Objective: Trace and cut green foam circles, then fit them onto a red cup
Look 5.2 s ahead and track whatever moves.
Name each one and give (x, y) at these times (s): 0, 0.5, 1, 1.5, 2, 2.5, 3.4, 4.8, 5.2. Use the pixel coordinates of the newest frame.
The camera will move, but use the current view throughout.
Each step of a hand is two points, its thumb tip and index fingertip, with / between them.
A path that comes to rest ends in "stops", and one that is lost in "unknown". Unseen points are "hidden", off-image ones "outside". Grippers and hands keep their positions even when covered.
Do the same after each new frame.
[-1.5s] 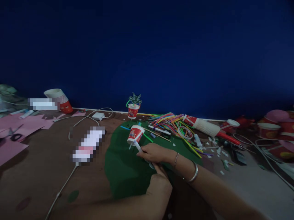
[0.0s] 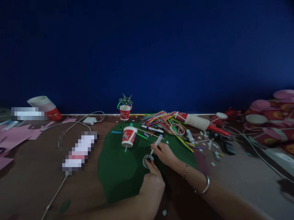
white marker pen: (156, 145) (161, 149) (170, 145) (164, 154) (166, 154) stops
small tape roll: (148, 161) (148, 161) (148, 161) (147, 159) (153, 156) (154, 157) stops
left hand: (150, 176)/(153, 162) (150, 175)/(154, 162) (149, 172)/(152, 161) (148, 163)/(149, 151) (154, 160)/(155, 144) (153, 163)/(154, 145) (153, 167)/(157, 145) stops
right hand: (152, 145)/(152, 151) (156, 148)/(157, 156) (164, 144)/(160, 146) (166, 156)/(159, 148) (165, 157)/(159, 148) (166, 158)/(160, 148) (165, 158)/(159, 148) (166, 159)/(160, 148) (165, 155)/(160, 148)

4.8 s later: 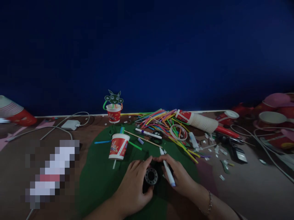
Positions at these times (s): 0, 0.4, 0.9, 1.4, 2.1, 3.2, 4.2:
white marker pen: (168, 169) (167, 169) (165, 172) (164, 173) (151, 165) (162, 177) (165, 174)
right hand: (165, 175)/(157, 162) (164, 171)/(158, 161) (159, 171)/(160, 175) (156, 173)/(157, 176) (151, 170)/(155, 175) (155, 177)/(153, 180) (165, 179)/(157, 174)

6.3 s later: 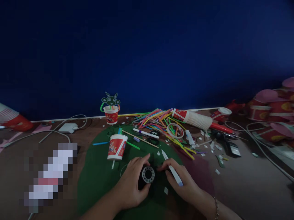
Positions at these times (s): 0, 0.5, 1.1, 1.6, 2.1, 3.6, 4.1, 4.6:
white marker pen: (172, 169) (172, 168) (172, 168) (163, 172) (160, 173) (150, 182) (159, 168) (162, 167)
small tape roll: (148, 174) (148, 174) (148, 174) (148, 175) (148, 175) (144, 175) (148, 174) (143, 167)
left hand: (145, 184)/(150, 157) (145, 183)/(150, 156) (145, 183)/(150, 156) (148, 183)/(149, 156) (148, 182)/(149, 155) (148, 183)/(149, 155) (148, 182)/(148, 155) (144, 174)/(142, 148)
right hand: (168, 173)/(163, 171) (168, 172)/(163, 171) (167, 169)/(164, 167) (157, 171)/(157, 176) (154, 173)/(152, 176) (147, 182)/(147, 181) (153, 168)/(152, 173) (159, 170)/(152, 164)

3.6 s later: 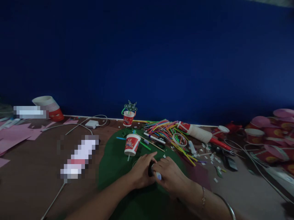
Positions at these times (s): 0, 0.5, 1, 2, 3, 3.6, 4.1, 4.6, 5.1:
white marker pen: (158, 175) (166, 164) (168, 165) (172, 166) (160, 155) (164, 157) (163, 161) stops
small tape roll: (153, 169) (156, 169) (153, 162) (146, 149) (147, 153) (145, 151) stops
red paper cup with straw arms: (132, 144) (132, 144) (132, 144) (129, 141) stops
left hand: (155, 178)/(158, 153) (155, 176)/(157, 153) (153, 168)/(153, 147) (146, 150)/(143, 140) (146, 151)/(142, 144) (144, 149)/(141, 141) stops
right hand: (156, 174)/(155, 174) (161, 163)/(160, 168) (165, 167)/(160, 162) (172, 175)/(164, 164) (159, 161)/(152, 153) (159, 151)/(157, 155) (154, 160)/(160, 163) stops

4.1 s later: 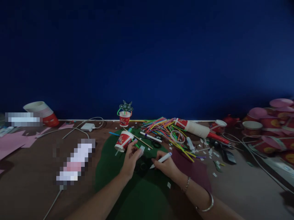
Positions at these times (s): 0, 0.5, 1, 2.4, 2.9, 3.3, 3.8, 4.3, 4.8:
white marker pen: (161, 160) (160, 161) (159, 160) (160, 158) (161, 158) (162, 159) (162, 159) (162, 157) (159, 150)
right hand: (152, 160)/(158, 163) (152, 160)/(157, 163) (151, 160)/(156, 163) (152, 156)/(156, 159) (154, 157)/(157, 160) (155, 158)/(159, 161) (155, 160)/(159, 162) (156, 158)/(159, 160) (150, 150)/(155, 153)

